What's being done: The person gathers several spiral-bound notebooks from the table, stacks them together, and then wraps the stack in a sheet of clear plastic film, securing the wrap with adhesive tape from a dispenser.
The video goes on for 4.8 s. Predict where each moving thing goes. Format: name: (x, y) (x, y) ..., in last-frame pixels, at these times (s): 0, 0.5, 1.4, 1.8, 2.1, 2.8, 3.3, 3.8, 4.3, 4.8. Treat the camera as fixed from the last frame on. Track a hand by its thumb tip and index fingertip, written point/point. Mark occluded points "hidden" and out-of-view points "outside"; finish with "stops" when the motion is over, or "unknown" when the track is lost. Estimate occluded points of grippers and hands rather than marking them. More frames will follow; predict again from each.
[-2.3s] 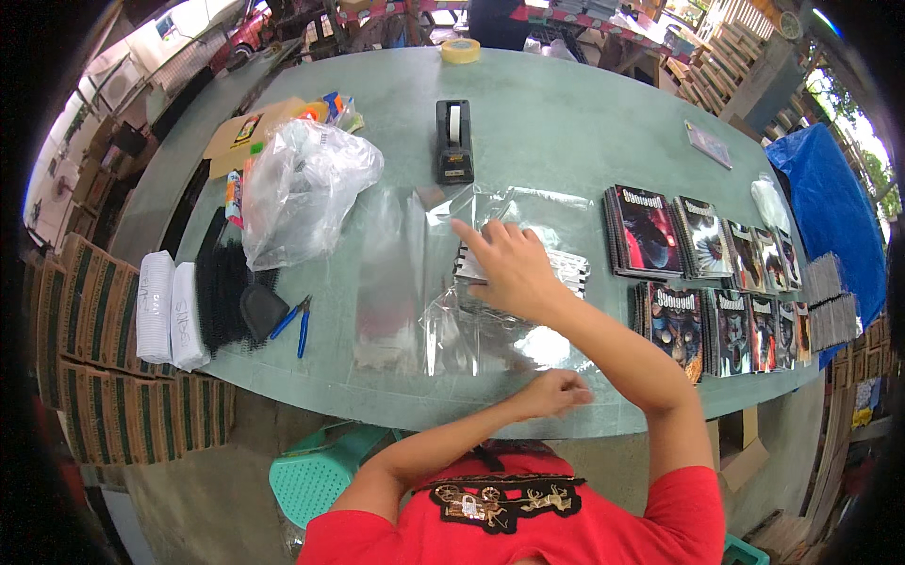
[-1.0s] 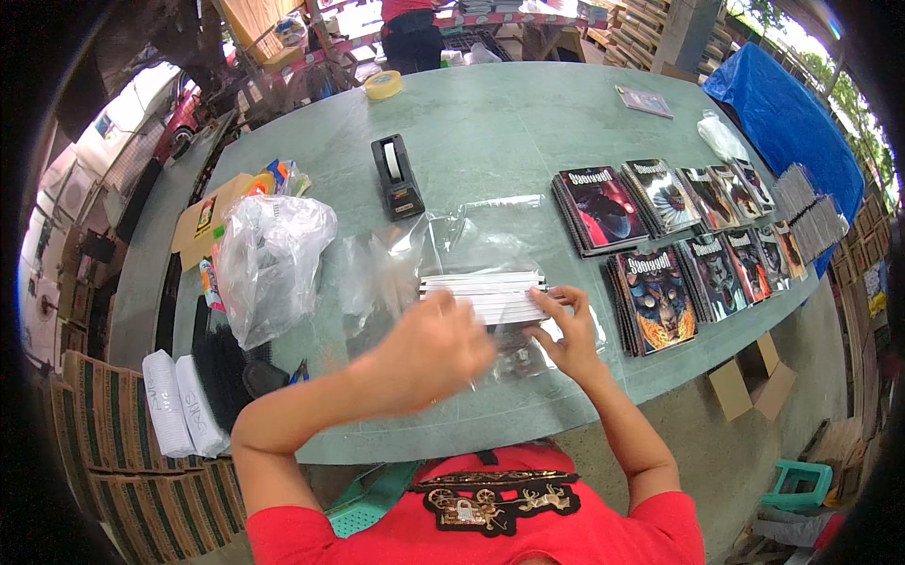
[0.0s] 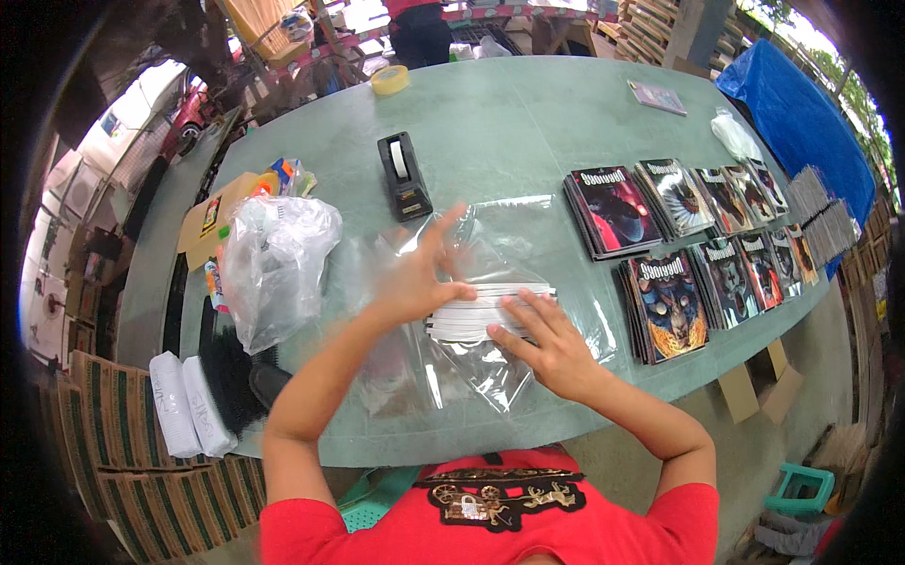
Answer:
plastic-wrapped notebook bundle: (488, 314) (491, 304) (488, 308) (487, 309) (479, 321) (487, 306) (486, 348) (596, 336) (871, 210) (845, 213)
clear plastic wrapping film: (488, 367) (490, 347) (487, 301) (477, 305) (461, 319) (467, 307) (467, 350) (603, 338) (862, 206) (838, 215)
left hand: (479, 292)/(479, 260) (488, 333)/(494, 315) (474, 333)/(478, 310) (474, 353)/(480, 346) (394, 186)/(387, 189) (392, 266)/(406, 286) (445, 374)/(448, 380) (643, 475)/(630, 387) (783, 297)/(790, 272) (779, 273)/(778, 253)
right hand: (522, 351)/(495, 329) (522, 351)/(503, 323) (514, 322)/(504, 297) (504, 344)/(480, 308) (516, 349)/(473, 317) (518, 341)/(478, 306) (511, 367)/(499, 340) (652, 332)/(600, 339) (870, 229)/(866, 221) (854, 226)/(853, 226)

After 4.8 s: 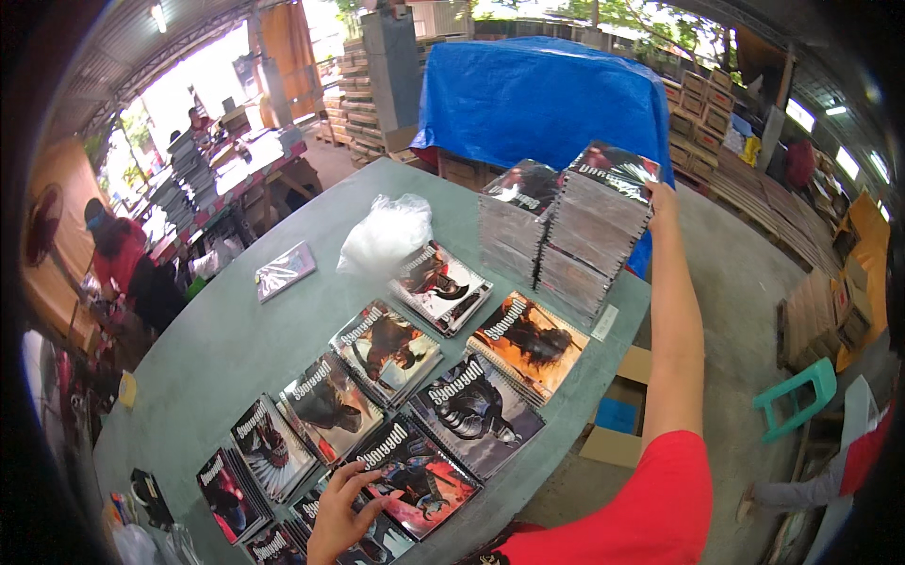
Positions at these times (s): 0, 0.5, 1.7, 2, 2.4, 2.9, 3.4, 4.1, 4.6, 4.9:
stack of black-backed spiral notebooks: hidden hidden (382, 501) (394, 489) (401, 481) (411, 472) (431, 447) (483, 382) (499, 388) (504, 377)
left hand: (390, 507)/(378, 477) (225, 506)/(218, 515) (352, 438)/(358, 430) (311, 548)/(281, 538) (258, 537)/(236, 524) (280, 535)/(242, 515) outside/(370, 550) (338, 391)/(318, 362) (458, 508)/(448, 479) (406, 391)/(395, 394)
right hand: (644, 181)/(642, 182) (616, 182)/(617, 167) (407, 427)/(382, 460) (418, 480)/(402, 465) (411, 464)/(403, 458) (423, 450)/(415, 445) (452, 430)/(438, 415) (515, 384)/(499, 367) (528, 366)/(512, 356) (533, 357)/(513, 356)

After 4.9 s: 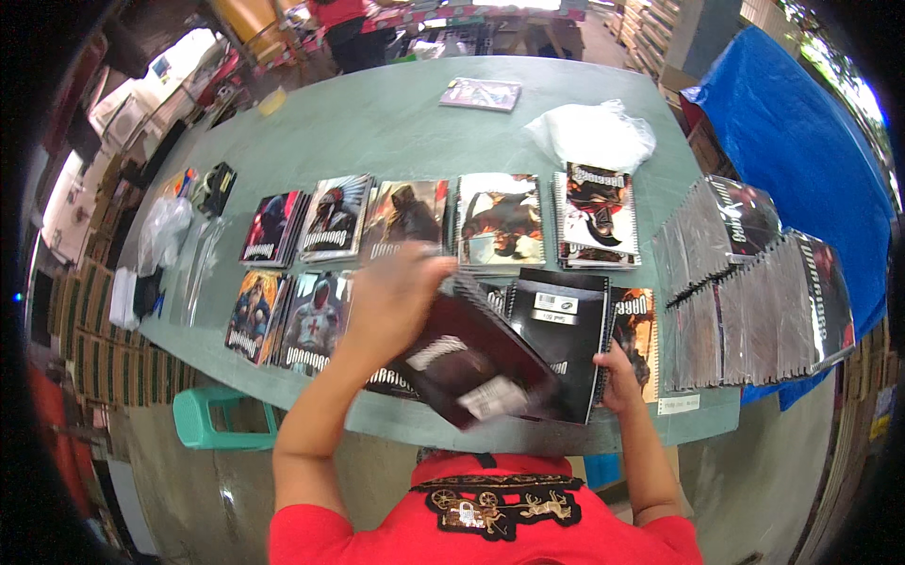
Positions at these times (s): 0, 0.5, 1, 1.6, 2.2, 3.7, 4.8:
stack of black-backed spiral notebooks: (560, 343) (610, 368) (604, 406) (588, 449) (590, 458) (592, 433) (595, 436)
left hand: (445, 271)/(437, 264) (522, 188)/(526, 159) (582, 262)/(588, 232) (547, 360)/(576, 351) (614, 368)/(638, 371) (580, 331)/(589, 326) (552, 437)/(587, 363)
right hand: (598, 356)/(586, 335) (632, 396)/(633, 369) (626, 422)/(640, 397) (624, 465)/(615, 439) (660, 456)/(632, 433) (620, 449)/(618, 433) (625, 458)/(611, 429)

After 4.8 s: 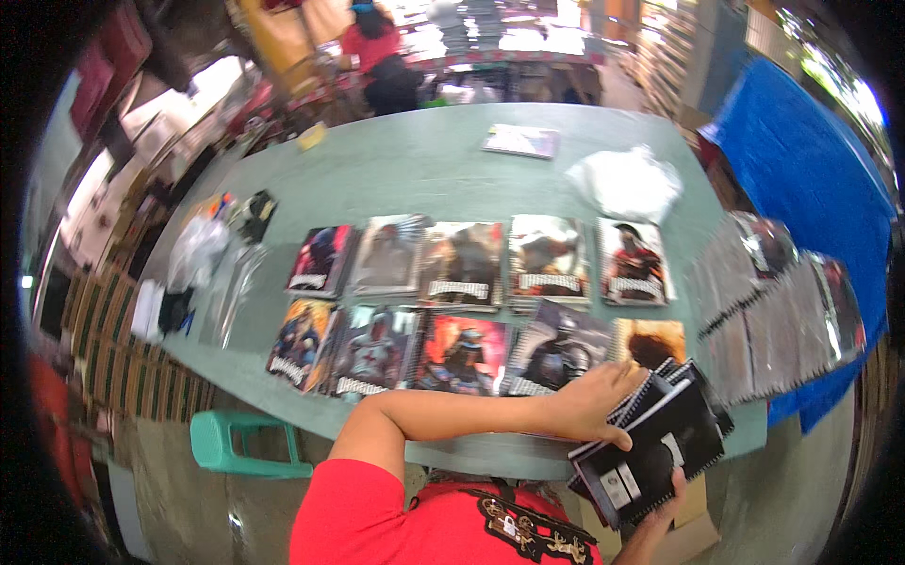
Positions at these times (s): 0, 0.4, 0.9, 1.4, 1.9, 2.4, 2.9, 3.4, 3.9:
stack of black-backed spiral notebooks: (651, 449) (365, 303) (293, 319) (257, 312) (260, 334) (250, 295) (243, 295) (236, 294) (236, 294)
left hand: (615, 452)/(644, 382) (324, 351)/(318, 286) (280, 348)/(264, 302) (249, 345)/(246, 301) (245, 357)/(248, 328) (228, 313)/(242, 309) (226, 297)/(227, 289) (307, 266)/(301, 265) (282, 333)/(276, 323)
right hand: (674, 471)/(658, 448) (386, 367)/(422, 317) (303, 348)/(342, 293) (248, 334)/(288, 300) (255, 355)/(274, 325) (248, 295)/(272, 306) (241, 294)/(275, 308) (324, 290)/(338, 304) (420, 349)/(432, 332)

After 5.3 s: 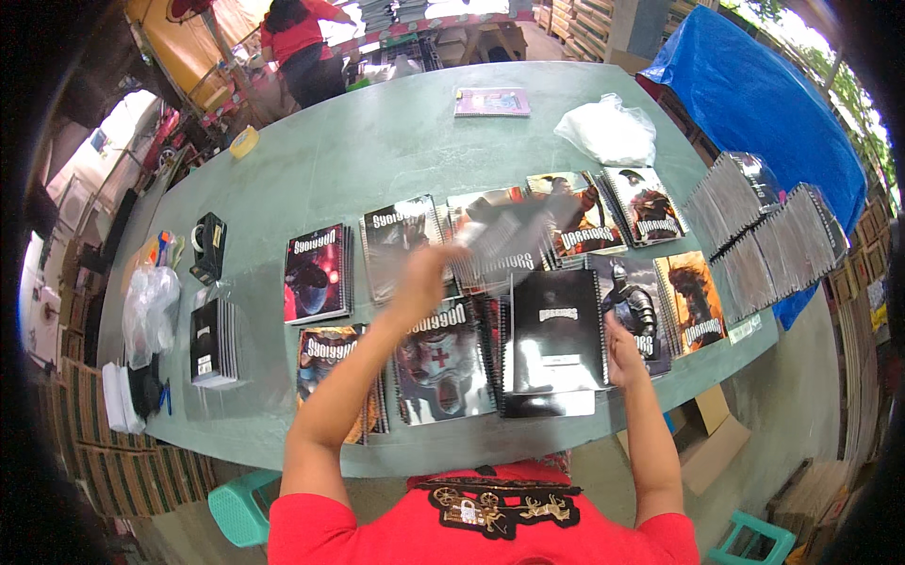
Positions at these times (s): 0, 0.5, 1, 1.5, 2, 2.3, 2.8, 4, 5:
stack of black-backed spiral notebooks: (556, 336) (636, 323) (663, 326) (696, 321) (708, 313) (714, 312) (715, 325) (711, 361) (710, 388)
orange-covered spiral notebook: hidden hidden hidden hidden hidden hidden hidden (681, 284) (663, 223)
left hand: (447, 276)/(455, 267) (462, 243)/(438, 228) (519, 345)/(473, 319) (635, 340)/(651, 317) (688, 266)/(675, 240) (545, 228)/(518, 222) (653, 278)/(661, 270) (682, 260)/(673, 247) (694, 302)/(709, 300)
right hand: (608, 319)/(583, 320) (649, 320)/(641, 304) (674, 316)/(665, 298) (700, 312)/(688, 301) (715, 306)/(695, 298) (715, 326)/(702, 310) (727, 314)/(705, 312) (717, 373)/(700, 366) (729, 378)/(706, 374)

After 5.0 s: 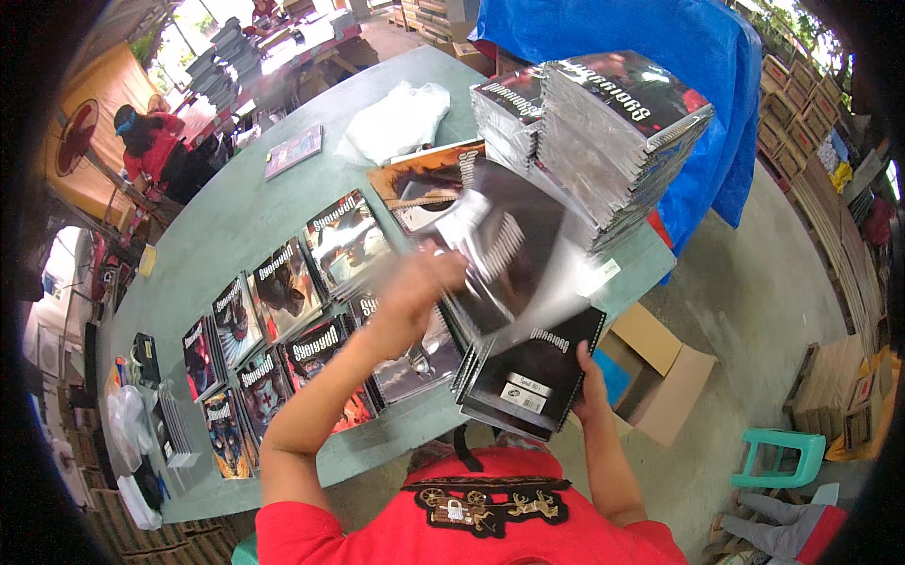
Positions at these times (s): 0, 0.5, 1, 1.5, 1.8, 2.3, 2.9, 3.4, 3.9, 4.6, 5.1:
stack of black-backed spiral notebooks: (534, 370) (391, 385) (177, 427) (180, 438) (208, 422) (158, 359) (161, 329) stops
stack of black-backed spiral notebooks: hidden hidden hidden hidden hidden hidden (216, 356) (193, 329) (316, 393) (317, 392) (357, 357)
left hand: (434, 291)/(454, 282) (358, 434)/(329, 345) (195, 464)/(174, 431) (190, 466)/(181, 435) (226, 453)/(211, 428) (156, 388)/(166, 369) (174, 330)/(181, 329) (177, 387)/(177, 379) (218, 430)/(210, 430) (291, 407)/(294, 390) (306, 390)/(285, 357)
right hand: (584, 341)/(559, 341) (466, 401)/(472, 353) (212, 452)/(200, 389) (199, 461)/(188, 399) (229, 447)/(232, 403) (165, 356)/(186, 352) (212, 380)/(211, 358) (198, 341)/(205, 328) (329, 394)/(324, 375) (333, 396)/(328, 378) (381, 372)/(378, 347)

